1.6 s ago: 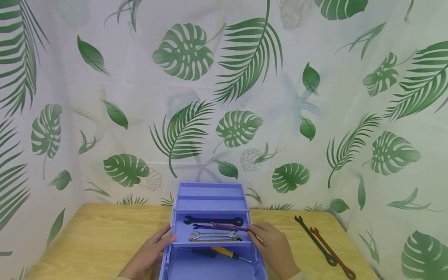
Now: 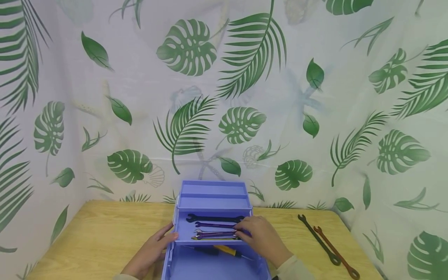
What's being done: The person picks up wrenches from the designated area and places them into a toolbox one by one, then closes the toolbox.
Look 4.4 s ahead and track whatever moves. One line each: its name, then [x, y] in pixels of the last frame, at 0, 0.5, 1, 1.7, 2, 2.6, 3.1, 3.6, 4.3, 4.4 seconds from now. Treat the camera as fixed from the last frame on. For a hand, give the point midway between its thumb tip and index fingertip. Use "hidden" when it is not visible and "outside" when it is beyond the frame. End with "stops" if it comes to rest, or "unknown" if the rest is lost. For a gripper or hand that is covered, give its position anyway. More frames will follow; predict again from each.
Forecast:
right hand: [241, 223] [257, 219] [276, 221] [291, 232] [299, 233] [320, 239] [325, 244] unknown

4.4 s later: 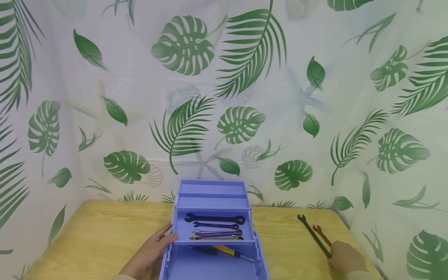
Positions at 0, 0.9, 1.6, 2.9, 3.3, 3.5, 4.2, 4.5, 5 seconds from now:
black wrench: [318, 240] [316, 242] [301, 236] [293, 229] [288, 217] [284, 214] [280, 210] [277, 208] [275, 207]
right hand: [329, 251] [326, 249] [309, 240] [302, 232] [298, 222] [296, 220] [293, 214] stops

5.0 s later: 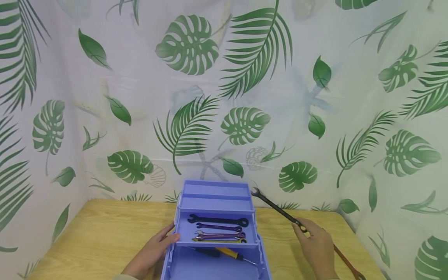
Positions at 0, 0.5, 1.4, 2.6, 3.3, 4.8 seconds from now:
black wrench: [279, 210] [276, 209] [258, 220] [226, 229] [217, 229] [217, 227]
right hand: [295, 215] [293, 215] [278, 220] [251, 223] [243, 221] [261, 221]

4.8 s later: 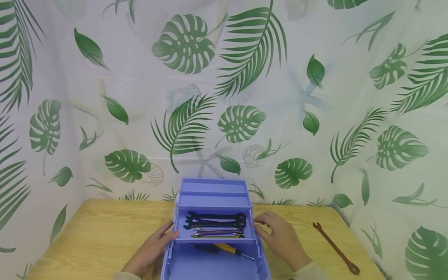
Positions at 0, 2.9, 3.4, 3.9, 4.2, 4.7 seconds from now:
red wrench: [335, 247] hidden hidden hidden [320, 240] [318, 241]

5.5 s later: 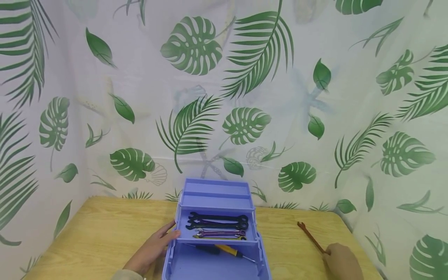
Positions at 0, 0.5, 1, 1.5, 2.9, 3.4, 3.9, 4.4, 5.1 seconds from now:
red wrench: [318, 246] [301, 234] [291, 223] [285, 219] [271, 224] [236, 232] [222, 233] [221, 235] [224, 238]
right hand: [322, 248] [308, 238] [298, 228] [292, 224] [280, 225] [256, 227] [243, 225] [243, 226] [271, 220]

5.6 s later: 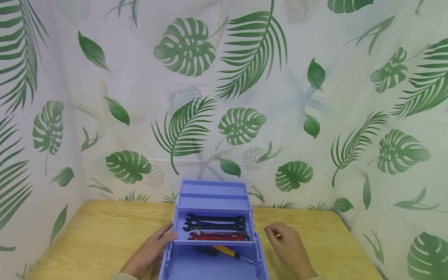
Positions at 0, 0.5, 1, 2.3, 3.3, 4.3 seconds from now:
blue toolbox with white lid: [214, 234] [214, 234] [214, 234] [214, 235] [214, 236] [215, 244]
left hand: [185, 220] [185, 220] [184, 218] [187, 210] [184, 200] [184, 213]
right hand: [269, 223] [268, 225] [267, 223] [255, 212] [259, 205] [267, 213]

